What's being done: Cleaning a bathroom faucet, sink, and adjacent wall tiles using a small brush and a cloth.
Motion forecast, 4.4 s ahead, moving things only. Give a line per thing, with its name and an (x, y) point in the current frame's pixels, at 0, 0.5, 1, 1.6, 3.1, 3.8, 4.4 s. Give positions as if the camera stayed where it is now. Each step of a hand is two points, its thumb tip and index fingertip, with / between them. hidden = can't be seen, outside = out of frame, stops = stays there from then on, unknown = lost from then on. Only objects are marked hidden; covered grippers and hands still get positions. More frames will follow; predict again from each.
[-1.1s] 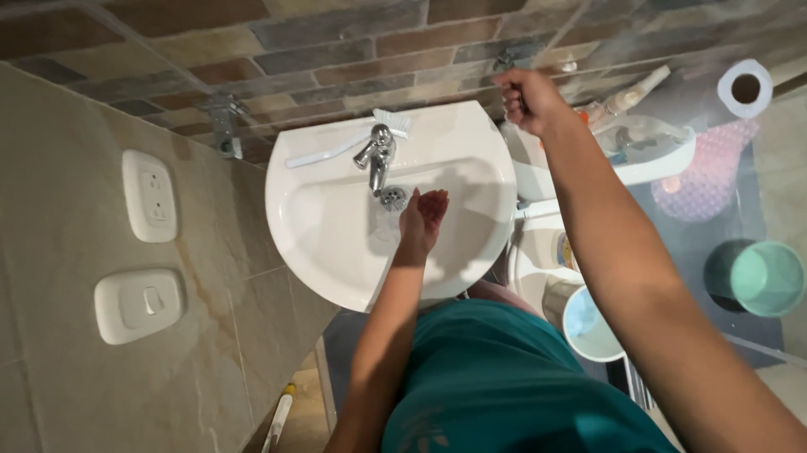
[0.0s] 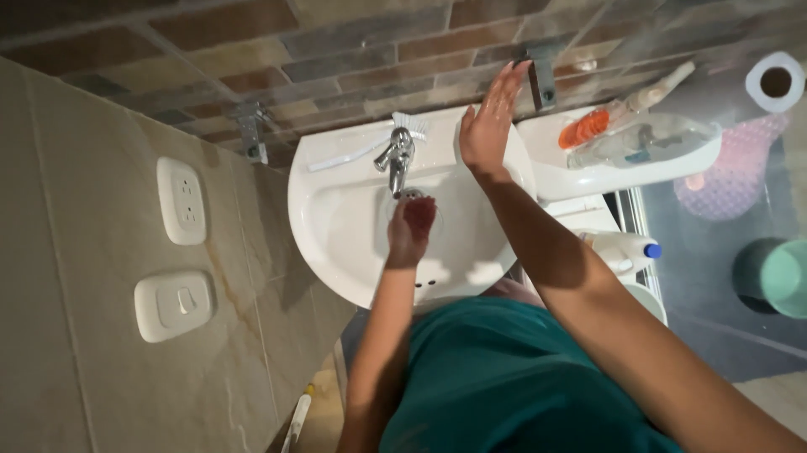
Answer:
chrome faucet lever handle: (390, 150) (390, 150) (390, 149) (386, 149) (411, 147) stops
left hand: (407, 197)/(419, 198) (392, 204)/(398, 202) (380, 181)/(398, 182) (427, 230)/(404, 201) (386, 216)/(383, 200) (363, 210)/(375, 205) (373, 199)/(380, 195)
right hand: (477, 100)/(512, 66) (438, 171)/(453, 133) (372, 160)/(380, 161) (375, 171)/(374, 159) (415, 179)/(392, 197) (410, 185)/(403, 192) (390, 176)/(387, 188)

